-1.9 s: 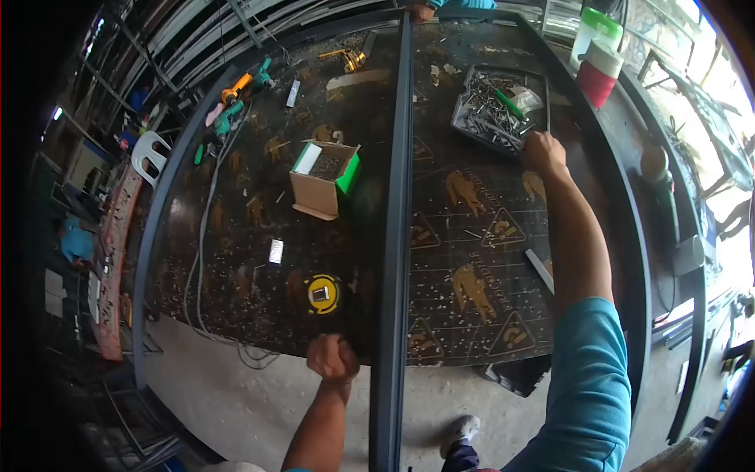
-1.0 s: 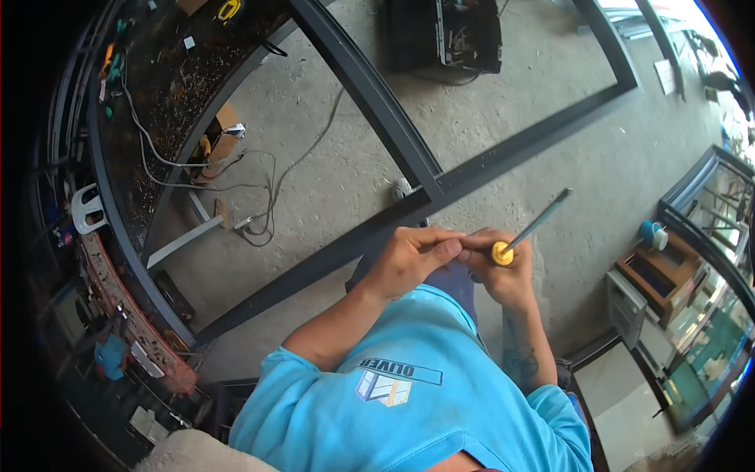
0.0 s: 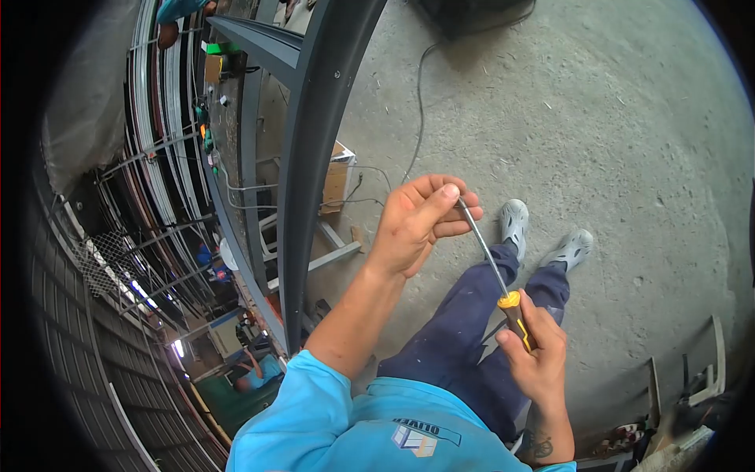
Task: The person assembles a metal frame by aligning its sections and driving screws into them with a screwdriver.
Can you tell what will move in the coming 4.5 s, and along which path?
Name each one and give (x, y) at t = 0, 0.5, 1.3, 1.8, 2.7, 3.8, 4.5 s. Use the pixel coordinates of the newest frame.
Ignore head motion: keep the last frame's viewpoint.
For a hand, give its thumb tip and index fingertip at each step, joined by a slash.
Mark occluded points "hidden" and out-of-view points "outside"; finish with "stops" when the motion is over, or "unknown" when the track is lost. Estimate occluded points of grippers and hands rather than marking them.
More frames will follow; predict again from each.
yellow and brown screwdriver: (505, 291) (491, 268) (468, 221) (457, 217) (429, 194) (447, 182) (405, 176)
small metal screw: (455, 195) (411, 147) (358, 111) (338, 107) (323, 107) (324, 100) hidden
left hand: (448, 185)/(462, 185) (411, 177)/(425, 153) (270, 70)/(320, 69) (264, 87)/(319, 87) (258, 86)/(316, 83) (285, 79)/(320, 87) (259, 45)/(334, 65)
right hand: (499, 334)/(521, 294) (485, 314)/(513, 267) (476, 275)/(496, 215) (470, 270)/(485, 209) (435, 243)/(446, 173) (497, 252)/(597, 176) (442, 268)/(413, 231)

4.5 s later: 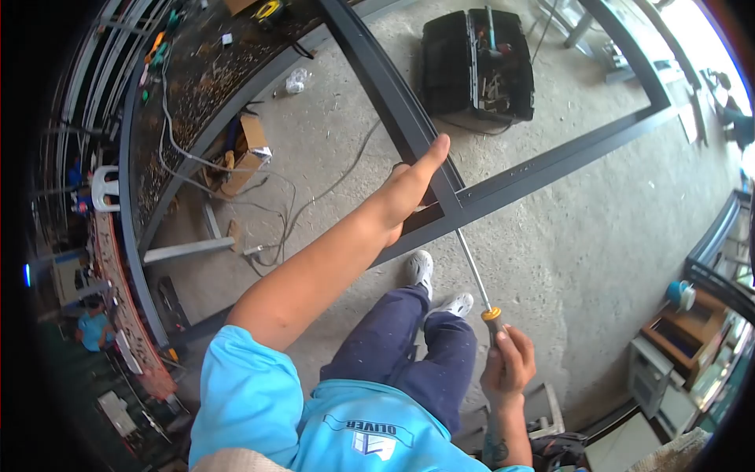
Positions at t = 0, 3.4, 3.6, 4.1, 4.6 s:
yellow and brown screwdriver: (488, 307) (485, 304) (500, 290) (494, 294) (486, 298)
left hand: (438, 142)/(436, 176) (441, 140)/(432, 175) (435, 139)/(425, 174) (437, 137)/(422, 164) (439, 135)/(436, 175)
right hand: (498, 346)/(500, 334) (503, 307)/(482, 328) (505, 312)/(500, 301) (510, 310)/(503, 302) (503, 313)/(487, 328)

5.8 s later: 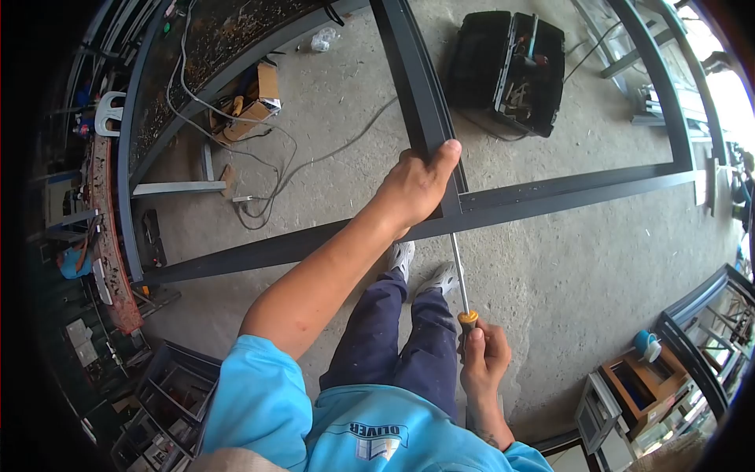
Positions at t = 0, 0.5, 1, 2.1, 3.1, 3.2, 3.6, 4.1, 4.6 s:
yellow and brown screwdriver: (466, 310) (465, 310) (468, 308) (534, 344) outside outside outside outside (627, 137)
left hand: (454, 141)/(446, 178) (454, 140)/(450, 176) (461, 141)/(449, 178) (466, 140)/(422, 157) outside outside outside outside (436, 147)/(448, 142)
right hand: (473, 331)/(472, 322) (485, 319)/(467, 325) (468, 334)/(479, 326) (541, 362)/(536, 344) outside outside outside outside (608, 161)/(583, 95)

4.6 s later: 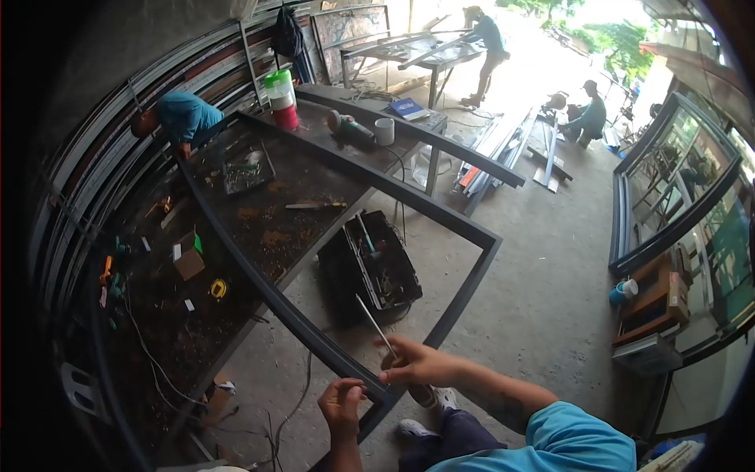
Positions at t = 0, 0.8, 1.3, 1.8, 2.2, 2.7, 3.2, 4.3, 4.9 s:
yellow and brown screwdriver: (393, 352) (470, 458) (442, 461) (447, 433) (433, 433) (430, 432) (423, 433) (429, 431) (428, 428)
small metal screw: hidden hidden hidden (417, 403) (400, 407) (391, 405) (383, 402) hidden hidden
left hand: (356, 387)/(358, 384) (413, 446)/(417, 443) (409, 432)/(412, 434) (421, 407)/(424, 406) (401, 411)/(398, 407) (382, 408)/(365, 401) (374, 394)/(380, 394) (386, 397)/(377, 394) (370, 383)/(369, 395)
right hand: (383, 372)/(379, 345) outside/(481, 456) outside/(451, 462) (456, 448)/(456, 434) (446, 446)/(445, 430) (444, 446)/(442, 430) (436, 448)/(434, 432) (455, 442)/(465, 423) (445, 441)/(444, 431)

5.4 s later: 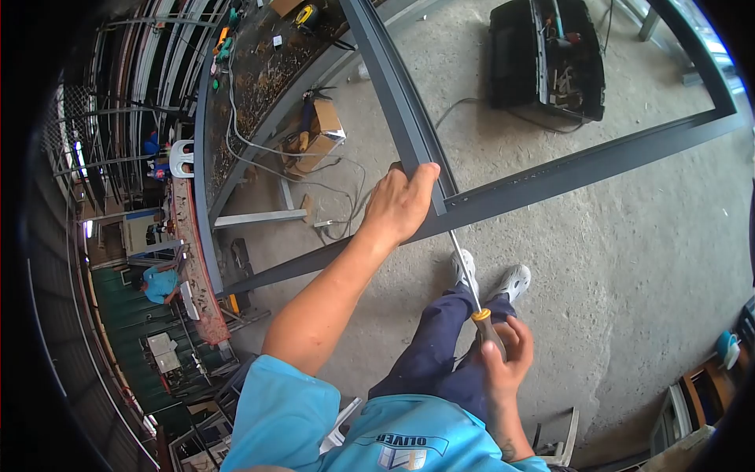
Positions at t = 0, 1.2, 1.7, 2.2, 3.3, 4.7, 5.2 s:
yellow and brown screwdriver: (479, 309) (499, 312) (511, 310) (495, 310) (495, 307) (509, 308) (497, 309)
right hand: (487, 342)/(508, 318) (495, 323)/(486, 318) (500, 324)/(510, 308) (493, 321)/(475, 325) (491, 319)/(467, 331) (490, 325)/(500, 307) (487, 332)/(475, 326)

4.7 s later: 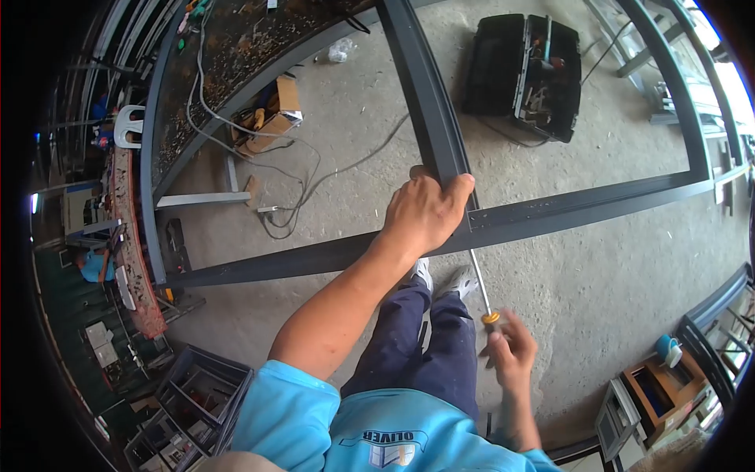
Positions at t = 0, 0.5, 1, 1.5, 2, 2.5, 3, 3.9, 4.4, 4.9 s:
yellow and brown screwdriver: (488, 312) (482, 314) (478, 313) (511, 324) (646, 307) (622, 131) (590, 9) outside outside outside
left hand: (469, 180)/(450, 182) (466, 181)/(452, 180) (462, 176)/(441, 184) (433, 230)/(448, 206) (432, 231)/(441, 220) (430, 242)/(459, 232) (436, 224)/(456, 209) (434, 223)/(427, 231) (429, 186)/(425, 197) (430, 176)/(425, 193)
right hand: (497, 331)/(499, 314) (494, 337)/(476, 331) (497, 326)/(489, 329) (526, 344)/(511, 335) (638, 326)/(625, 313) (614, 133)/(594, 138) outside outside outside outside

